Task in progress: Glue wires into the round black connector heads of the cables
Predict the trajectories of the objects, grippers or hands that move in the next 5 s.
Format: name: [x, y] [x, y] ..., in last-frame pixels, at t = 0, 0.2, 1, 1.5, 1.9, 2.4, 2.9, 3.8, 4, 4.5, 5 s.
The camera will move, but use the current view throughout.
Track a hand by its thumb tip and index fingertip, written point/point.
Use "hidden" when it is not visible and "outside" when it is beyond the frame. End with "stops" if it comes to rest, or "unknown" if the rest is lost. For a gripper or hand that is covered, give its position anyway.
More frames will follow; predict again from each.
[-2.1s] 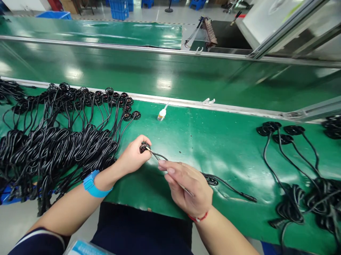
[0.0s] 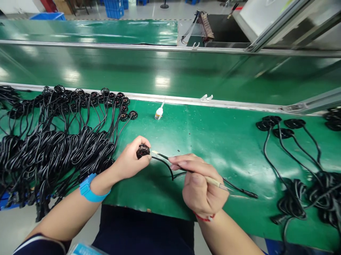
black hand tool with cream tips: [186, 169] [188, 170] [189, 170] [186, 180] [188, 177] [192, 172] [186, 178] [187, 173] [191, 162] [169, 165] [167, 160]
black cable with round connector head: [143, 151] [143, 151] [140, 148] [140, 149] [142, 147] [141, 148] [145, 154] [146, 159] [144, 156] [141, 152] [147, 147]
left hand: [149, 156]/[148, 149] [148, 158]/[148, 151] [147, 154]/[145, 146] [147, 154]/[146, 147] [150, 150]/[148, 146] [149, 152]/[147, 147] [150, 161]/[149, 151] [152, 169]/[152, 157] [151, 164]/[149, 153] [151, 159]/[145, 148] [152, 155]/[148, 138]
right hand: [193, 176]/[179, 167] [192, 175]/[179, 166] [196, 178]/[185, 169] [192, 191]/[178, 181] unknown

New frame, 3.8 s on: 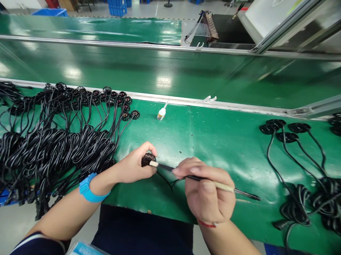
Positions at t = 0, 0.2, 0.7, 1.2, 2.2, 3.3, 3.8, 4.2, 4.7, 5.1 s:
black hand tool with cream tips: [192, 176] [195, 165] [171, 167] [170, 161] [190, 166] [175, 173] [173, 173] [166, 173] [179, 169] [174, 168]
black cable with round connector head: [148, 159] [146, 157] [143, 152] [149, 148] [148, 149] [149, 149] [150, 150] [149, 149] [150, 153] [148, 149]
left hand: [154, 170]/[154, 158] [153, 165]/[151, 154] [153, 160]/[147, 149] [155, 157]/[150, 138] [155, 157]/[149, 144] [154, 158]/[150, 144] [155, 160]/[151, 146] [153, 159]/[151, 146] [154, 161]/[154, 148] [152, 157]/[149, 145]
right hand: [203, 182]/[192, 172] [211, 167]/[201, 160] [161, 164]/[158, 169] [164, 163]/[161, 165] [192, 162]/[180, 153] [186, 186]/[179, 180] [185, 186]/[173, 183] [177, 186]/[165, 186] [182, 173]/[177, 167] unknown

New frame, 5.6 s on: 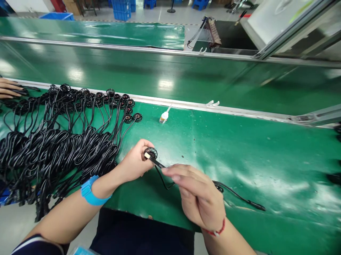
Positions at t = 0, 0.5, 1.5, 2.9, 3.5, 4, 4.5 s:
black hand tool with cream tips: [170, 173] [171, 174] [174, 172] [178, 171] [191, 170] [171, 171] [210, 155]
right hand: [182, 187]/[173, 182] [180, 188]/[169, 186] [179, 179]/[171, 175] [179, 174]/[173, 170] [193, 170]/[189, 166] [172, 175]/[167, 173] [208, 161]/[207, 150]

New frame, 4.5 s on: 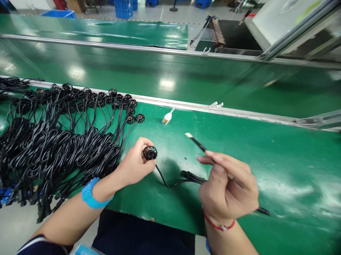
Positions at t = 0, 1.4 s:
black hand tool with cream tips: [215, 159] [223, 136]
black cable with round connector head: [150, 152] [184, 162]
left hand: [153, 162]/[152, 150] [190, 167]/[181, 161]
right hand: [214, 165]/[213, 154] [256, 209]/[252, 200]

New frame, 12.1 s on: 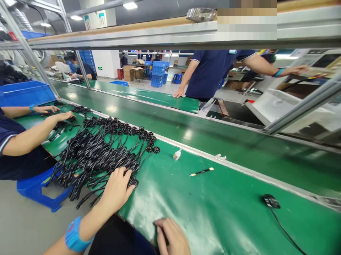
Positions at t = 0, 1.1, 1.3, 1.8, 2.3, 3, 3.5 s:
black cable with round connector head: hidden [151, 164] [157, 169] [167, 173] [172, 176] stops
black cable with round connector head: [156, 149] [156, 149] [172, 170] [181, 196] [185, 197] stops
left hand: [131, 184]/[132, 174] [150, 189]/[152, 182] [149, 174]/[148, 164] [165, 176]/[161, 169] [167, 178]/[173, 173] [171, 185]/[174, 175] [173, 182]/[175, 176]
right hand: [160, 228]/[156, 229] [179, 235]/[173, 215] [198, 243]/[187, 222] [230, 254]/[210, 232] [216, 218]/[210, 196] [177, 186]/[175, 177] [181, 185]/[181, 189]

